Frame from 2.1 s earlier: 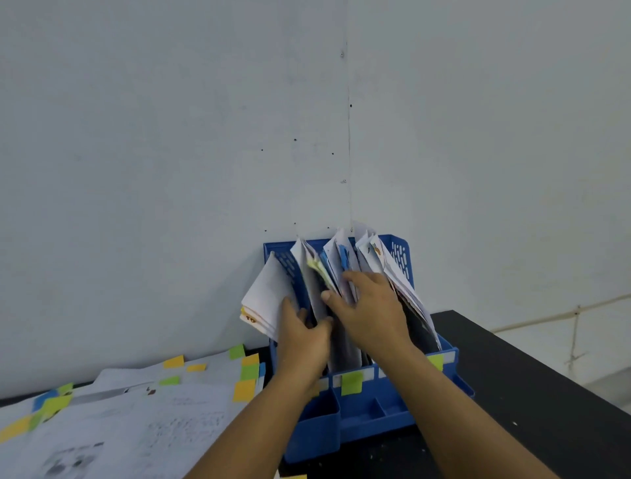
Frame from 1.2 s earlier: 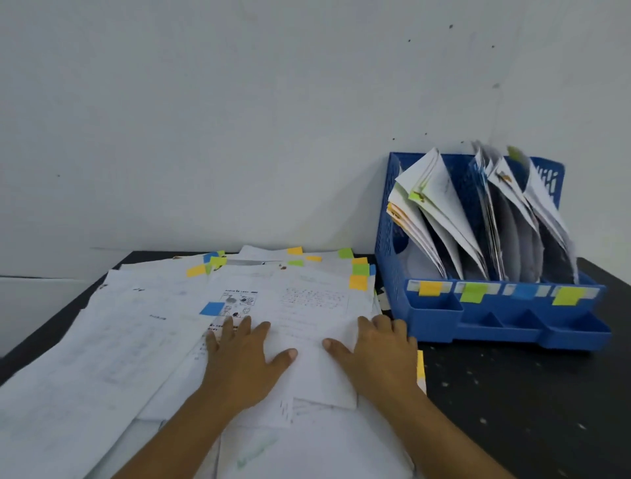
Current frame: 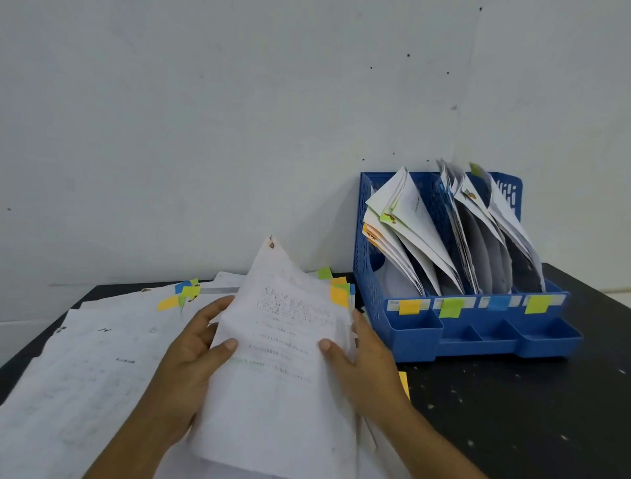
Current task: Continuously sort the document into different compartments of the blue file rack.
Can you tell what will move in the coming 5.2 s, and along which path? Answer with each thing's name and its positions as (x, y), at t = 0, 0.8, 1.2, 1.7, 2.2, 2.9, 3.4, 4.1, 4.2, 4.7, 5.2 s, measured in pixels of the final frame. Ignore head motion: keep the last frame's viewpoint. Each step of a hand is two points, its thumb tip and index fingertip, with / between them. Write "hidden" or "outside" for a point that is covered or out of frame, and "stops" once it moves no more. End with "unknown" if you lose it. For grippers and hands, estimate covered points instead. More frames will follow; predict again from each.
handwritten sheet with yellow tab: (278, 363) (295, 307) (305, 292) (356, 223) (392, 198) (383, 220) (362, 207) stops
written sheet with blue tab: (79, 400) (79, 400) (79, 400) (79, 400) (79, 400) (79, 400) (79, 400) (79, 400) outside (27, 476) (278, 349)
left hand: (235, 344)/(240, 303) (306, 298)/(309, 291) (295, 275)/(298, 258) (330, 175)/(345, 155) (386, 172)/(386, 152) (389, 244)/(381, 235) (339, 312)/(318, 284) (173, 387)/(128, 368) (170, 388)/(134, 376) (186, 359)/(189, 373) (293, 371)/(295, 355)
right hand: (322, 335)/(355, 302) (334, 280)/(301, 293) (372, 259)/(397, 214) (430, 217)/(427, 210) (432, 207)/(435, 199) (419, 214)/(432, 199) (367, 260)/(384, 237) (264, 379)/(272, 352) (264, 380)/(272, 353) (255, 340)/(259, 341) (304, 313)/(306, 312)

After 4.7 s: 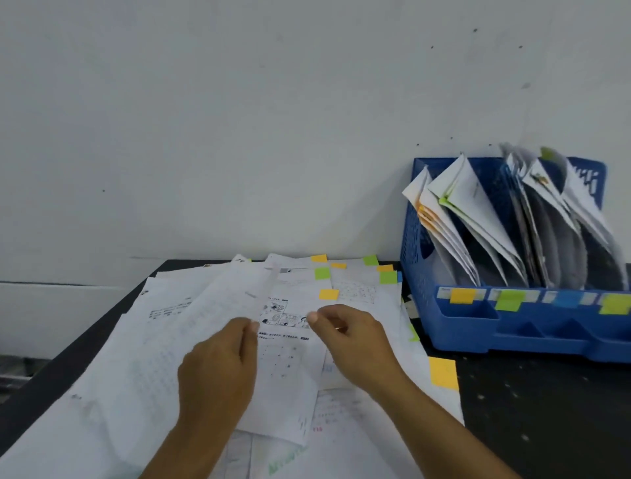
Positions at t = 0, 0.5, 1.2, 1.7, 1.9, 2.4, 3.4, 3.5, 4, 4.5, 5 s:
written sheet with blue tab: (179, 351) (340, 300) (444, 193) (531, 104) (550, 105) (542, 153) (521, 204) (505, 193) stops
comic worksheet with yellow tab: (286, 356) (286, 356) (286, 356) (286, 356) (286, 356) (286, 356) (286, 356) (286, 356) (286, 356) (336, 346) (321, 318)
left hand: (249, 321)/(250, 334) (348, 336)/(347, 327) (420, 262)/(395, 211) (543, 127)/(619, 13) (556, 113)/(599, 23) (565, 149)/(576, 95) (599, 272)/(567, 229) (565, 279)/(539, 240) (350, 324)/(346, 309) (326, 349)/(285, 311) (298, 326)/(272, 278)
right hand: (309, 311)/(311, 314) (355, 291)/(356, 291) (547, 171)/(532, 184) (587, 198)/(586, 191) (595, 199)/(593, 202) (603, 198)/(606, 206) (575, 195)/(588, 177) (560, 205)/(585, 181) (414, 260)/(415, 246) (363, 341)/(395, 344) (371, 324)/(398, 301)

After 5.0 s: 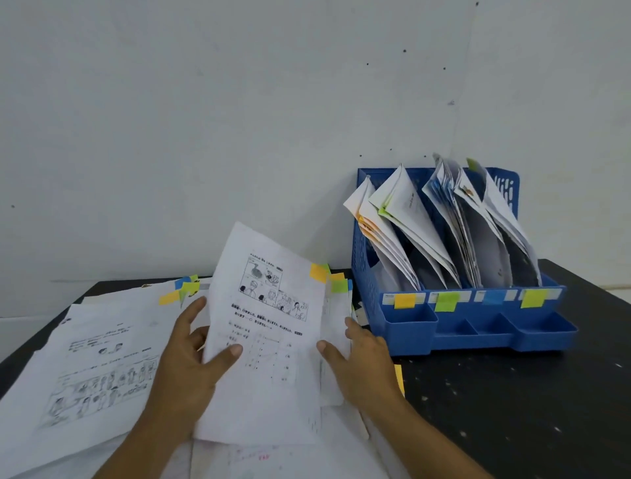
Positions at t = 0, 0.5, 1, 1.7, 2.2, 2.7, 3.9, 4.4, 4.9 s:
comic worksheet with yellow tab: (266, 336) (288, 326) (294, 288) (319, 251) (380, 183) (396, 157) (373, 206) stops
faintly written sheet with green tab: (220, 316) (220, 316) (220, 316) (220, 316) (220, 316) (220, 316) (220, 316) (220, 316) (254, 347)
left hand: (240, 347)/(211, 298) (256, 327)/(234, 283) (292, 286)/(296, 273) (305, 251)/(307, 226) (346, 152)/(356, 128) (383, 174)/(378, 153) (324, 307)/(318, 280) (236, 362)/(221, 340) (245, 394)/(234, 349)
right hand: (318, 337)/(346, 311) (339, 316)/(328, 299) (308, 328)/(287, 290) (375, 246)/(394, 199) (429, 217)/(431, 200) (432, 204)/(442, 188) (367, 244)/(386, 215) (289, 330)/(303, 323) (287, 337)/(298, 333)

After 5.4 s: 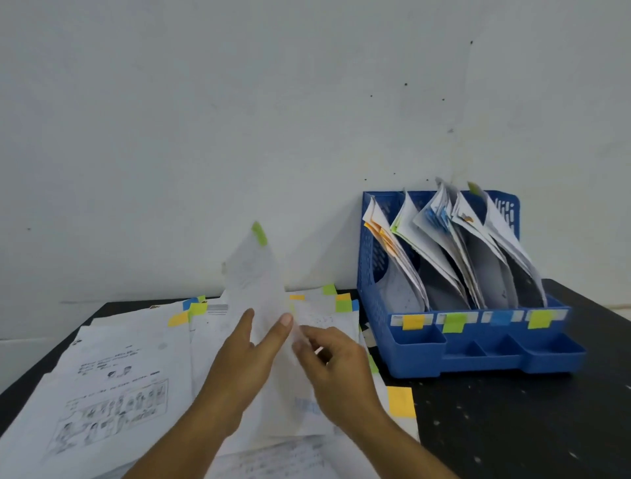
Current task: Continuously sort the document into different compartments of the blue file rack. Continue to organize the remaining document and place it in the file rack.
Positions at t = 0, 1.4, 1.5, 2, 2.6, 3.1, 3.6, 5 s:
faintly written sheet with green tab: (266, 311) (399, 86) (408, 123) (429, 207) (426, 217) (425, 230) (415, 239) (415, 239)
illustrated worksheet with yellow tab: (113, 400) (113, 400) (113, 400) (113, 400) (113, 400) (113, 400) (113, 400) (224, 367)
left hand: (290, 313)/(260, 300) (387, 90)/(407, 54) (391, 120)/(408, 87) (410, 205)/(403, 180) (424, 246)/(420, 237) (445, 281)/(444, 271) (315, 355)/(319, 349) (273, 420)/(270, 426)
right hand: (298, 339)/(294, 324) (453, 232)/(456, 210) (458, 228)/(460, 208) (466, 223)/(469, 202) (461, 226)/(468, 204) (444, 235)/(463, 207) (368, 282)/(375, 258) (277, 342)/(275, 347)

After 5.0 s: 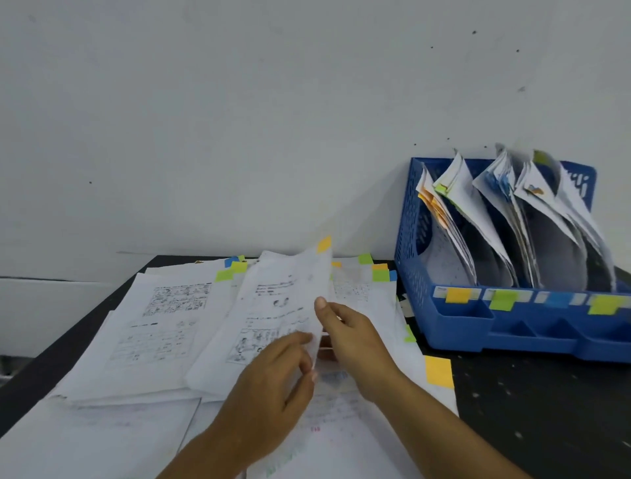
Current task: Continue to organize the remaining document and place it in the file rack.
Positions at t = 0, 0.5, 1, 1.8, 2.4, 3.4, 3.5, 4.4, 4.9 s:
illustrated worksheet with yellow tab: (264, 321) (320, 277) (309, 251) (375, 225) (437, 182) (430, 208) stops
handwritten sheet with green tab and blue stamp: (432, 251) (432, 251) (432, 251) (432, 251) (432, 251) (432, 251) (432, 251) (432, 251) (310, 357)
left hand: (314, 371)/(311, 375) (334, 279)/(304, 258) (314, 258)/(318, 243) (345, 211)/(349, 190) (402, 170)/(426, 152) (422, 229)/(411, 217) (432, 228)/(403, 216) (325, 408)/(296, 343) (303, 364)/(306, 361)
right hand: (319, 300)/(315, 306) (343, 284)/(327, 260) (330, 304)/(308, 268) (482, 203)/(482, 207) (486, 199)/(490, 204) (475, 202)/(479, 203) (467, 206)/(472, 207) (348, 371)/(359, 338) (376, 323)/(371, 328)

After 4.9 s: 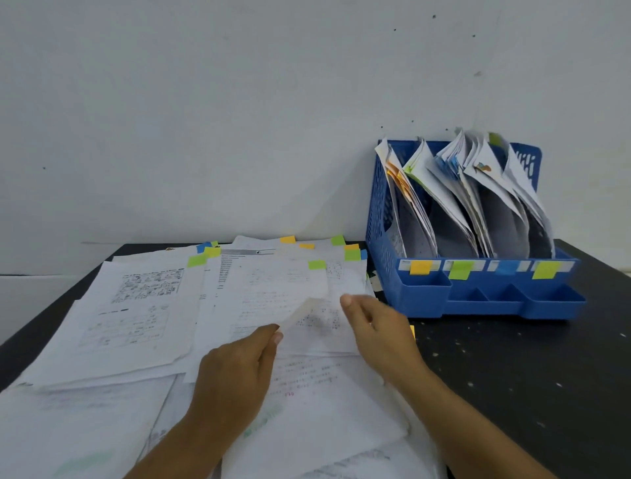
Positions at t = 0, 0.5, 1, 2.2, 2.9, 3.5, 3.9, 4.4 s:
handwritten sheet with green tab and blue stamp: (271, 311) (316, 320) (341, 293) (386, 218) (411, 158) (435, 170) (416, 171) (425, 183)
left hand: (275, 334)/(278, 333) (317, 371)/(316, 351) (351, 245)/(337, 221) (397, 180)/(365, 141) (428, 141)/(412, 112) (435, 160)/(435, 123) (427, 167)/(411, 125) (451, 211)/(441, 201)
right hand: (343, 293)/(340, 301) (344, 276)/(337, 275) (370, 238)/(334, 246) (459, 192)/(467, 184) (488, 178)/(490, 184) (492, 176)/(494, 180) (486, 179)/(488, 182) (468, 181)/(470, 182)

